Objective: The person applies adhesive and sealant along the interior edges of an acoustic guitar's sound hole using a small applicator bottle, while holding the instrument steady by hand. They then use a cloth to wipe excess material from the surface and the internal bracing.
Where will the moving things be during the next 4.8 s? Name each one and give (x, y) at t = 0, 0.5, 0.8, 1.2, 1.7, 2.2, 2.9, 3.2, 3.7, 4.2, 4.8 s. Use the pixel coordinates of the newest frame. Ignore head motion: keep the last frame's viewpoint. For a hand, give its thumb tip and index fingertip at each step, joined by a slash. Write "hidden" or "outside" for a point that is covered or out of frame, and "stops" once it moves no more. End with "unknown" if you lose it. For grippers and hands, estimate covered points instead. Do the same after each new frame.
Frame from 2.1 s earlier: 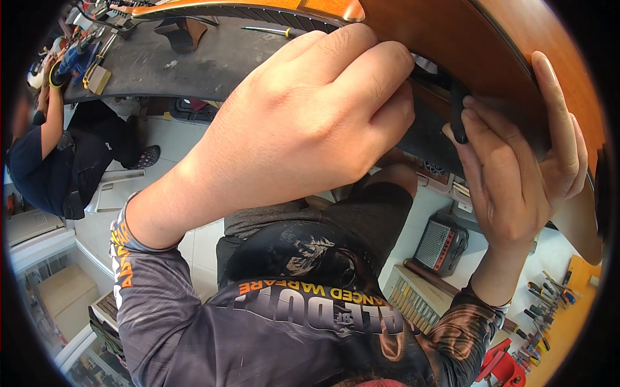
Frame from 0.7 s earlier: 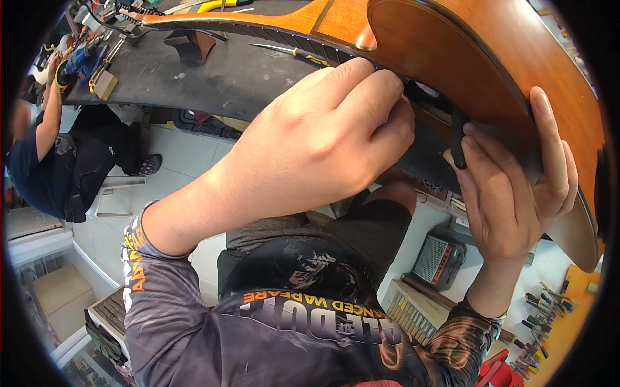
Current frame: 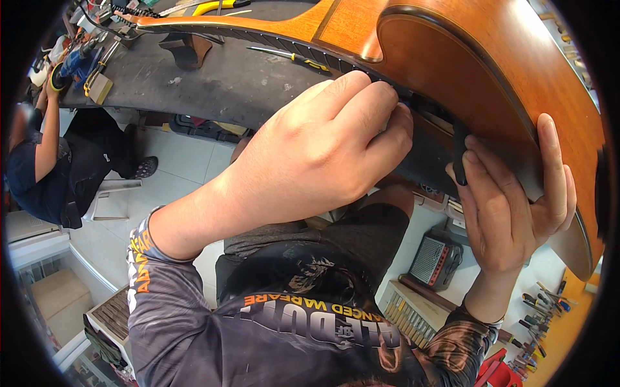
wooden acoustic guitar: (467, 89) (470, 92) (470, 93) (470, 94) (470, 91) (478, 83) (486, 72) (484, 74) (484, 81) (479, 72) (484, 69)
small white glue bottle with blue tip: hidden hidden hidden hidden (396, 122) (358, 128) (249, 109) (210, 81) (233, 89) (234, 89) (277, 112)
black-handled inspection mirror: (459, 138) (460, 140) (461, 141) (461, 142) (460, 138) (462, 125) (463, 112) (464, 115) (462, 121) (456, 110) (459, 95)
left hand: (365, 138)/(398, 113) (368, 141)/(396, 115) (376, 138)/(398, 113) (375, 140)/(401, 115) (377, 132)/(386, 110) (364, 138)/(354, 118) (242, 117)/(249, 91) (209, 83)/(208, 67) (238, 93)/(230, 76) (239, 94)/(231, 76) (280, 121)/(272, 96)
right hand: (463, 174)/(470, 150) (465, 177)/(470, 154) (467, 175)/(472, 158) (467, 176)/(471, 160) (467, 172)/(472, 153) (468, 159)/(477, 139) (476, 145)/(479, 130) (475, 149)/(478, 139) (474, 159)/(475, 155) (475, 144)/(473, 132) (489, 128)/(485, 104)

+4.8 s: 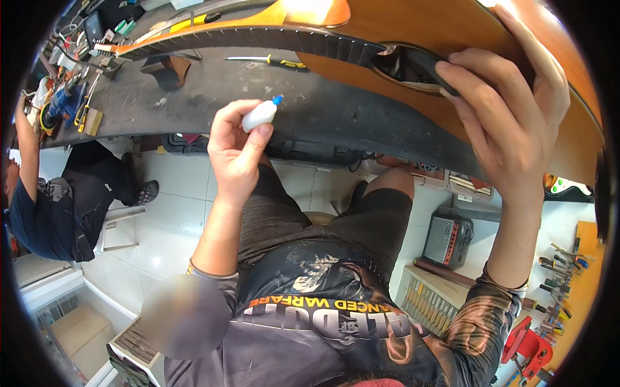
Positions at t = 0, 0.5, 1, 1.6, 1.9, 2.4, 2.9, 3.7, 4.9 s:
wooden acoustic guitar: (446, 34) (452, 26) (440, 38) (434, 45) (435, 47) (445, 48) stops
small white glue bottle with blue tip: (261, 115) (306, 107) (359, 114) (369, 111) (380, 112) stops
black-handled inspection mirror: (427, 64) (429, 53) (439, 78) (437, 93) (448, 91) stops
left hand: (265, 123)/(253, 101) (315, 119)/(300, 95) (359, 119)/(352, 100) (367, 118)/(360, 102) (377, 119)/(371, 98) (378, 118)/(376, 101) (370, 117)/(371, 97) stops
right hand: (465, 90)/(454, 66) (462, 77)/(461, 57) (474, 111)/(463, 85) (470, 127)/(455, 103) (486, 122)/(462, 102) (488, 119)/(464, 96) (487, 116)/(466, 91) (490, 117)/(465, 93) (484, 119)/(463, 95)

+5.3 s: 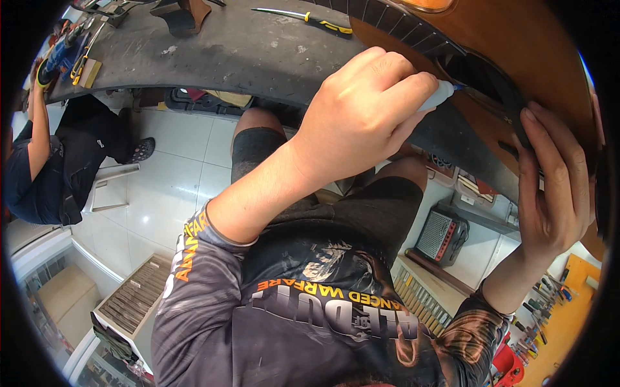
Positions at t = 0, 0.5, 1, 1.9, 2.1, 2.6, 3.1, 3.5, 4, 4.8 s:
small white glue bottle with blue tip: (438, 95) (438, 95) (439, 96) (446, 96) (451, 95) (454, 93) (451, 92) (446, 92) stops
left hand: (413, 102)/(431, 79) (420, 102)/(425, 89) (418, 101)/(423, 91) (417, 100)/(430, 92) (421, 103)/(433, 91) (422, 103)/(434, 90) (419, 99)/(432, 89) (414, 99)/(428, 90) stops

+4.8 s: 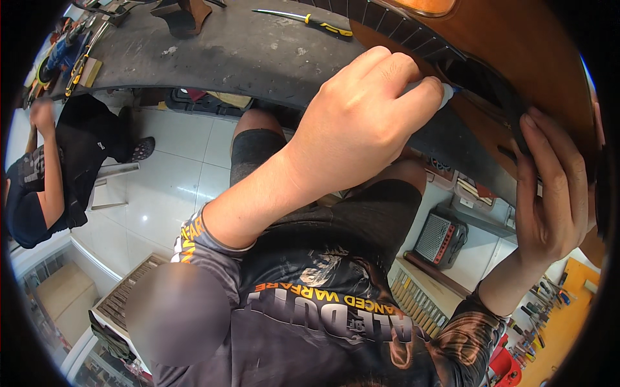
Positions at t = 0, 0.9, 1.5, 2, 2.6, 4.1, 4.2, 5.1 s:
small white glue bottle with blue tip: (446, 95) (450, 94) (444, 92) (447, 92) (452, 93) (453, 93) (448, 92) (423, 88)
black-handled inspection mirror: (512, 105) (511, 106) (509, 107) (510, 107) (510, 107) (510, 106) (510, 107) (507, 89)
left hand: (411, 104)/(426, 90) (417, 106)/(433, 89) (410, 104)/(427, 87) (415, 106)/(429, 85) (420, 108)/(434, 88) (420, 110)/(434, 90) (418, 108)/(432, 88) (407, 93)/(424, 75)
right hand: (530, 150)/(523, 121) (534, 148)/(527, 119) (531, 150)/(520, 125) (532, 149)/(525, 121) (531, 150)/(526, 122) (532, 148)/(525, 119) (531, 147)/(524, 120) (537, 131)/(531, 101)

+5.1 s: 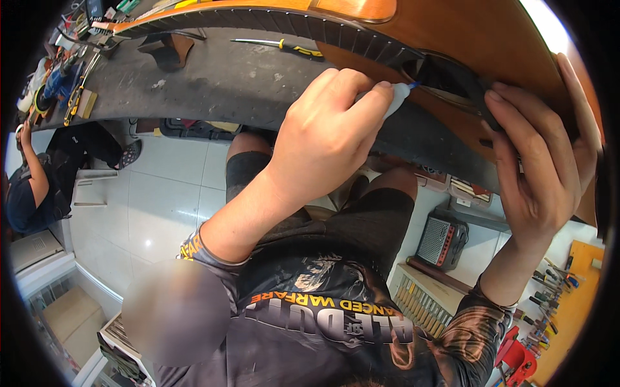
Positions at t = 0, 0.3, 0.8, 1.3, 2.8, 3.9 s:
wooden acoustic guitar: (480, 50) (477, 48) (488, 36) (468, 18) (475, 19) (498, 31)
small white glue bottle with blue tip: (396, 98) (393, 94) (324, 113) (162, 91) (108, 82) (108, 82)
black-handled inspection mirror: (474, 87) (471, 83) (463, 65) (469, 54) (465, 46) (462, 34)
left hand: (379, 106)/(390, 87) (375, 102)/(388, 82) (333, 118)/(321, 97) (158, 91)/(150, 79) outside outside/(483, 383)
right hand: (510, 123)/(498, 94) (515, 125)/(502, 95) (506, 93)/(501, 73) (509, 77)/(506, 56) (504, 68)/(502, 50) (495, 55)/(490, 35)

